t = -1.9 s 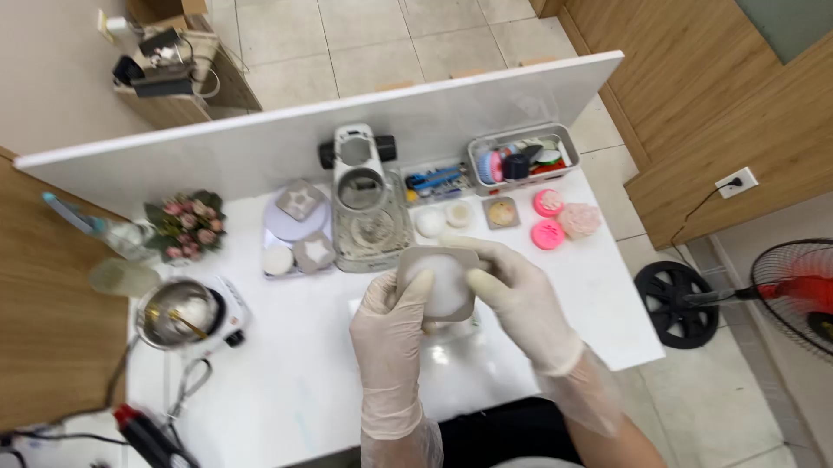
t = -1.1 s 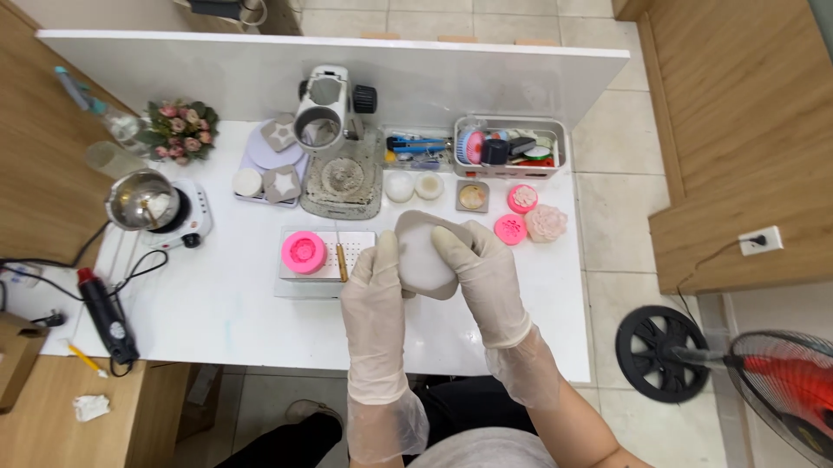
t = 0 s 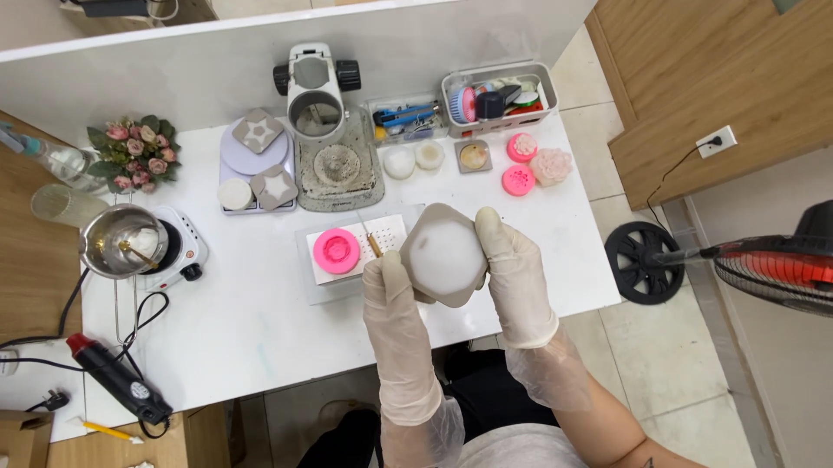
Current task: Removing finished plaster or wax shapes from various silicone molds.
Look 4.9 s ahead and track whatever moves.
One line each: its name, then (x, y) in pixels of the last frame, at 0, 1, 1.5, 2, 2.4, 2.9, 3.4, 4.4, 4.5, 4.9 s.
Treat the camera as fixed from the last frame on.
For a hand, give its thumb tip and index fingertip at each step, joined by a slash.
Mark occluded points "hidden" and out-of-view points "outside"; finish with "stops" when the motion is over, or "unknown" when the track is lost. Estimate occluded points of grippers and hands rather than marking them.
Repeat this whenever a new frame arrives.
grey silicone mold with polygonal cavity: (444, 255) (370, 253) (382, 284) (383, 268) (415, 231) (506, 227) (526, 267) (540, 256) (538, 254) (543, 225)
white polygonal plaster disc: (445, 256) (371, 255) (381, 285) (383, 269) (416, 233) (504, 226) (527, 268) (541, 259) (537, 256) (542, 226)
left hand: (394, 257)/(417, 267) (342, 265)/(364, 263) (335, 258)/(366, 254) (333, 247)/(375, 242) (336, 215)/(387, 203) (438, 234)/(458, 212) (460, 296)/(466, 255) (502, 240)/(507, 234) (499, 237)/(499, 228) (498, 195)/(507, 203)
right hand: (486, 216)/(466, 251) (409, 246)/(388, 272) (430, 248)/(417, 268) (434, 231)/(416, 252) (476, 175)/(435, 193) (557, 149)/(524, 180) (540, 181)/(523, 230) (517, 202)/(507, 223) (517, 202)/(510, 226) (533, 166)/(533, 191)

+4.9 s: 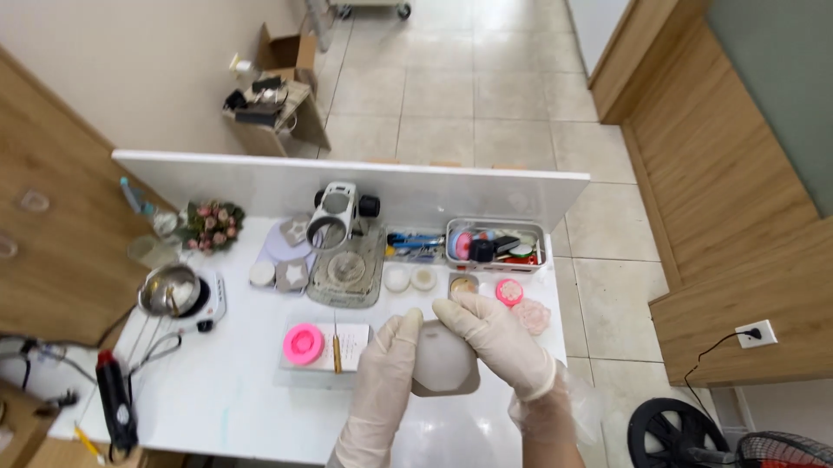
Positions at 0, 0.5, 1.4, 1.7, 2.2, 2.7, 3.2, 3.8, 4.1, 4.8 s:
grey silicone mold with polygonal cavity: (444, 359) (419, 400) outside outside outside outside outside outside outside outside
white polygonal plaster disc: (442, 360) (416, 400) outside outside outside outside outside outside outside outside
left hand: (413, 320)/(427, 328) (387, 356)/(418, 358) outside outside outside outside outside outside/(325, 465) (300, 460)/(332, 457) outside
right hand: (441, 304)/(441, 325) (473, 356)/(459, 384) outside outside outside outside outside outside outside/(342, 464) outside

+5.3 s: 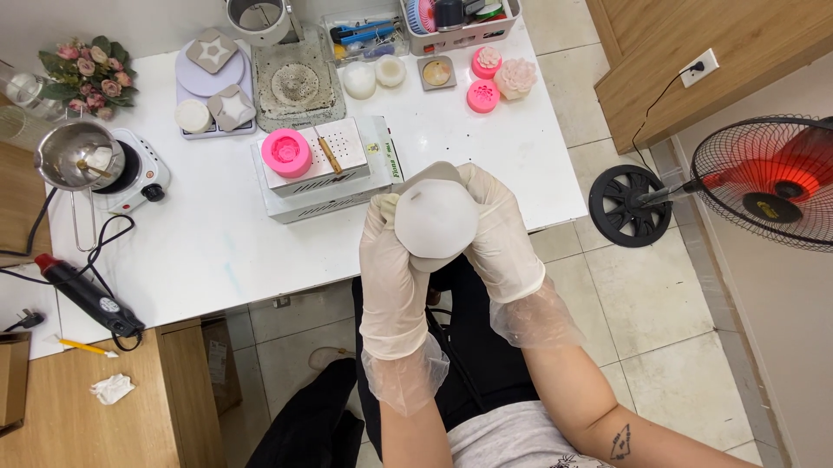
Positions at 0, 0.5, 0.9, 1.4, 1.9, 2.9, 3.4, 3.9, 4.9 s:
grey silicone mold with polygonal cavity: (433, 217) (430, 212) (410, 213) (399, 211) (381, 208) (370, 167) (352, 145) (454, 231) (446, 200)
white polygonal plaster disc: (436, 218) (431, 213) (411, 209) (454, 159) (446, 153) (489, 154) (491, 154) (487, 199) (450, 204)
left hand: (398, 206)/(400, 206) (386, 199)/(396, 195) (364, 187)/(392, 180) (353, 195)/(379, 181) (341, 193)/(363, 183) (352, 174)/(363, 177) (352, 151)/(356, 148) (444, 229)/(438, 233) (434, 205)/(435, 208)
right hand: (434, 198)/(437, 186) (433, 193)/(439, 188) (409, 200)/(428, 135) (451, 174)/(440, 163) (497, 130)/(427, 127) (518, 137)/(490, 122) (521, 137)/(493, 123) (496, 176)/(484, 175) (459, 190)/(454, 195)

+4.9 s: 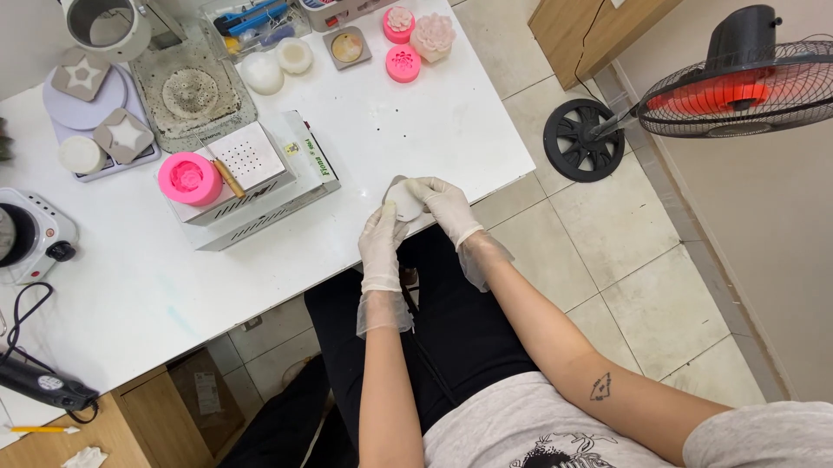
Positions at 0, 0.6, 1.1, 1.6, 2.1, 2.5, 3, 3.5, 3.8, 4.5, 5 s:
grey silicone mold with polygonal cavity: (400, 196) (401, 193) (401, 193) (401, 193) (401, 193) (405, 193) (398, 160) (386, 105) (377, 98) stops
white polygonal plaster disc: (405, 200) (403, 214) (412, 227) (408, 191) (405, 191) (405, 193) (398, 160) (385, 104) (377, 98) (370, 97) (370, 97)
left hand: (388, 205)/(391, 205) (385, 207)/(391, 207) (399, 223)/(403, 224) (372, 227)/(387, 230) (378, 226)/(387, 231) (378, 232)/(390, 237) (361, 261)/(371, 258) (340, 298)/(353, 298) (353, 293)/(366, 293) (358, 293)/(370, 292) (336, 309)/(346, 301)
right hand: (411, 184)/(407, 189) (411, 200)/(412, 210) (422, 218)/(420, 222) (418, 191)/(416, 196) (411, 195)/(417, 187) (412, 224)/(428, 163) (393, 189)/(420, 143) (370, 124)/(417, 100) (363, 121)/(404, 88) (392, 145)/(414, 116) (422, 121)/(429, 101)

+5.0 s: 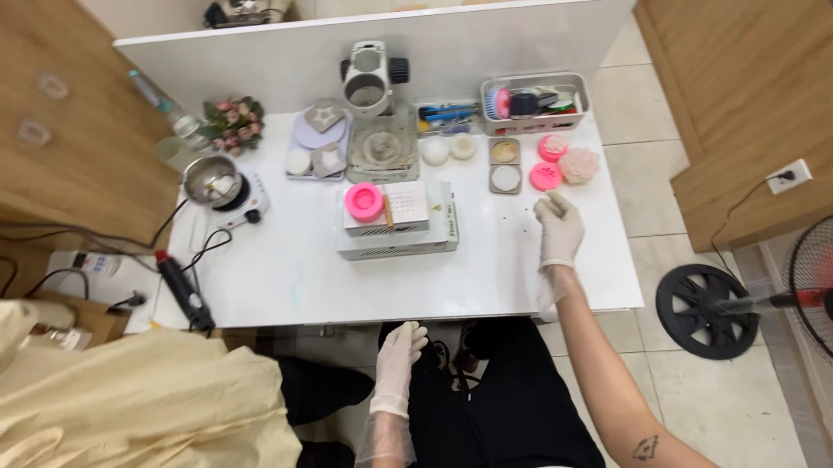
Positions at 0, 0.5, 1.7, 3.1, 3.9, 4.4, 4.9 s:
coral pink round flower mold: (545, 175) (545, 175) (534, 177) (502, 186) (395, 193) stops
left hand: (404, 325)/(414, 324) (386, 322)/(398, 323) (397, 320)/(406, 324) (397, 317)/(407, 322) (266, 252)/(279, 256) (311, 134)/(310, 135) (324, 117)/(316, 133)
right hand: (537, 205)/(548, 193) (529, 209)/(543, 193) (540, 196)/(541, 194) (493, 204)/(528, 178) (402, 207)/(411, 171) (511, 250)/(512, 241) (605, 311)/(602, 300)

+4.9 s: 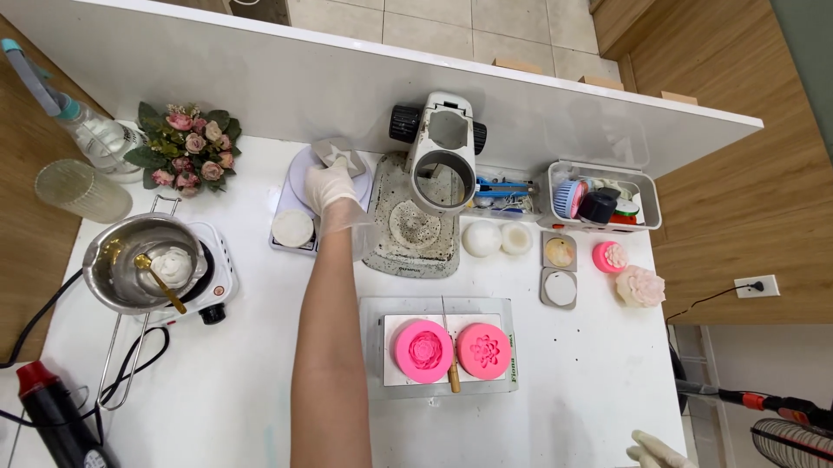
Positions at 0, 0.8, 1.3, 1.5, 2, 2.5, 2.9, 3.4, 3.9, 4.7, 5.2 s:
grey star mold with white cast: (338, 157) (546, 460) outside outside outside outside outside outside outside outside outside
left hand: (343, 155)/(324, 172) (470, 384)/(480, 363) outside outside outside outside outside outside outside outside outside
right hand: (637, 446)/(629, 428) outside outside outside outside outside outside outside outside outside outside

